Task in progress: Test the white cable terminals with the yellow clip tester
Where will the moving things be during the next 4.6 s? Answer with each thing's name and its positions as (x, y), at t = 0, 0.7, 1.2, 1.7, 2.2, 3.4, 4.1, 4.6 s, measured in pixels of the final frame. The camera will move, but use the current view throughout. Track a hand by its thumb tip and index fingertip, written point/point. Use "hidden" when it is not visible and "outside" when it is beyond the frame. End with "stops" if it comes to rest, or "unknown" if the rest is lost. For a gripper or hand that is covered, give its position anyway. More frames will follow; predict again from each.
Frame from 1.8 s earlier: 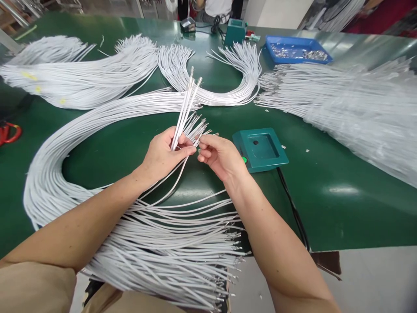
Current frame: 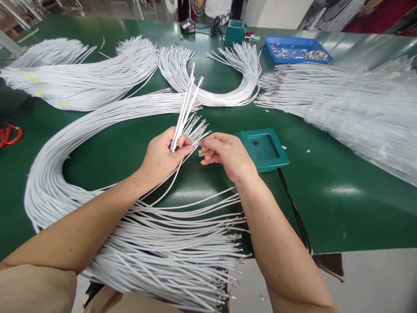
handful of white cables: (180, 127) (185, 137) (187, 141) (190, 145) (183, 136) (188, 134) (188, 134) (184, 134)
white cable: (177, 173) (182, 174) (188, 179) (189, 180) (179, 188) hidden hidden hidden
left hand: (190, 148)/(181, 149) (196, 152)/(200, 139) (199, 159)/(199, 146) (199, 162)/(199, 150) (193, 158)/(193, 142) (202, 150)/(194, 146) (202, 152)/(192, 149) (198, 151)/(186, 147)
right hand: (201, 139)/(202, 145) (202, 144)/(200, 147) (220, 151)/(215, 153) (220, 149)/(216, 152) (177, 179)/(175, 182) (194, 138)/(198, 144) (202, 133)/(203, 140) (207, 121)/(198, 138)

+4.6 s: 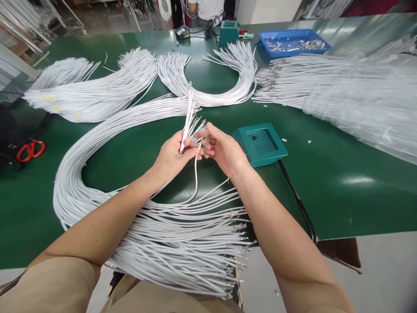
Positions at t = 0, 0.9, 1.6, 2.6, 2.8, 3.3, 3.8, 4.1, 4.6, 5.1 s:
handful of white cables: (186, 135) (187, 136) (188, 137) (188, 141) (190, 144) (189, 144) (185, 137) (187, 134) (186, 136) (183, 136)
left hand: (200, 149)/(188, 146) (198, 148)/(200, 131) (198, 149)/(202, 132) (201, 155)/(199, 145) (201, 157)/(199, 147) (201, 159)/(200, 149) (198, 151)/(196, 148) (198, 141)/(197, 139) (201, 146)/(191, 146) (200, 149)/(189, 146)
right hand: (205, 121)/(199, 137) (197, 138)/(199, 142) (201, 127)/(200, 142) (221, 148)/(216, 148) (221, 147)/(216, 148) (212, 142)/(210, 141) (182, 198)/(190, 202) (184, 174)/(197, 184) (196, 135)/(201, 143) (197, 135)/(199, 141)

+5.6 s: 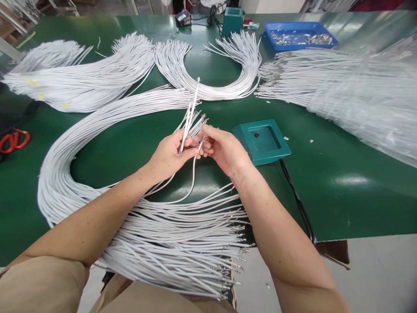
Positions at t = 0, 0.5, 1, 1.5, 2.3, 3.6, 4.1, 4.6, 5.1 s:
white cable: (194, 173) (192, 171) (191, 170) (191, 172) (194, 175) (191, 184) (191, 173) stops
left hand: (200, 152)/(186, 147) (196, 147)/(183, 143) (196, 146)/(201, 126) (197, 148)/(203, 130) (201, 153)/(200, 141) (197, 146)/(200, 133) (198, 150)/(205, 133) (197, 151)/(200, 136) (198, 153)/(196, 142)
right hand: (200, 123)/(200, 141) (201, 126)/(202, 139) (197, 134)/(196, 135) (199, 135)/(197, 141) (221, 143)/(216, 145) (185, 172)/(192, 178) (201, 143)/(197, 148) (201, 141)/(200, 147) (217, 147)/(215, 147)

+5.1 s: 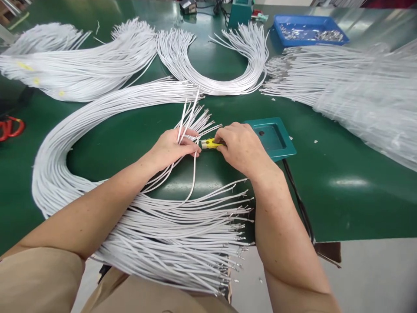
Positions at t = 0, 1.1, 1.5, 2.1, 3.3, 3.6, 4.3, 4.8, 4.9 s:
handful of white cables: (182, 131) (179, 131) (183, 131) (182, 130) (200, 137) (186, 133) (185, 133) (188, 137) (188, 137)
left hand: (200, 149)/(199, 138) (198, 148)/(195, 134) (202, 145)/(202, 130) (199, 144)/(201, 123) (210, 149)/(206, 144) (204, 140)/(189, 139) (203, 139)/(188, 140) (206, 144)/(189, 144) (205, 144)/(189, 144)
right hand: (220, 143)/(218, 144) (199, 141)/(194, 145) (218, 130)/(209, 132) (210, 139)/(206, 142) (215, 118)/(222, 126) (210, 116)/(208, 126) (204, 124)/(205, 129) (208, 115)/(204, 135) (205, 117)/(206, 138)

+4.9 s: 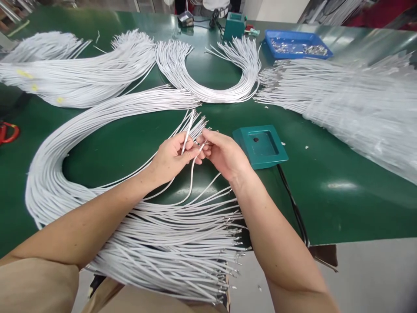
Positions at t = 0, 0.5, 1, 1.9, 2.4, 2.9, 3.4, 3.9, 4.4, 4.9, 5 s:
handful of white cables: (185, 143) (179, 141) (182, 144) (180, 143) (183, 145) (181, 143) (179, 138) (195, 148) (194, 154) (196, 158) (196, 158)
left hand: (202, 150)/(187, 150) (197, 143)/(183, 146) (195, 147)/(203, 130) (198, 153)/(198, 139) (200, 157)/(198, 145) (198, 157)/(196, 146) (199, 150)/(195, 144) (199, 149)/(200, 142) (202, 147)/(198, 147) (203, 152)/(205, 154) (202, 151)/(202, 154)
right hand: (202, 125)/(203, 144) (202, 131)/(198, 134) (201, 142)/(202, 145) (219, 147)/(216, 150) (224, 143)/(217, 147) (218, 133)/(211, 135) (180, 196)/(182, 198) (203, 129)/(208, 137) (197, 135)/(200, 141) (200, 130)/(204, 145) (202, 128)/(203, 144)

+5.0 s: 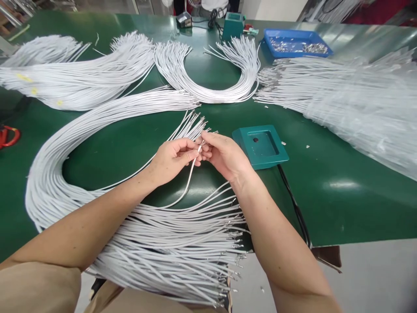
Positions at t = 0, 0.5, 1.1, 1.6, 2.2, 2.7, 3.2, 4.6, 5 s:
handful of white cables: (195, 159) (192, 156) (191, 158) (193, 162) (195, 163) (190, 164) (206, 193) hidden hidden
left hand: (201, 152)/(201, 155) (199, 146)/(196, 140) (196, 147)/(199, 136) (200, 154)/(200, 143) (201, 157)/(199, 145) (197, 155)/(196, 139) (211, 196)/(216, 177) (171, 193)/(175, 171) (215, 209)/(217, 192)
right hand: (200, 129)/(202, 145) (195, 137)/(196, 136) (204, 141)/(201, 142) (218, 148)/(214, 147) (215, 147)/(213, 148) (232, 129)/(224, 120) (159, 221)/(167, 215) (170, 246)/(176, 228) (192, 250)/(202, 231)

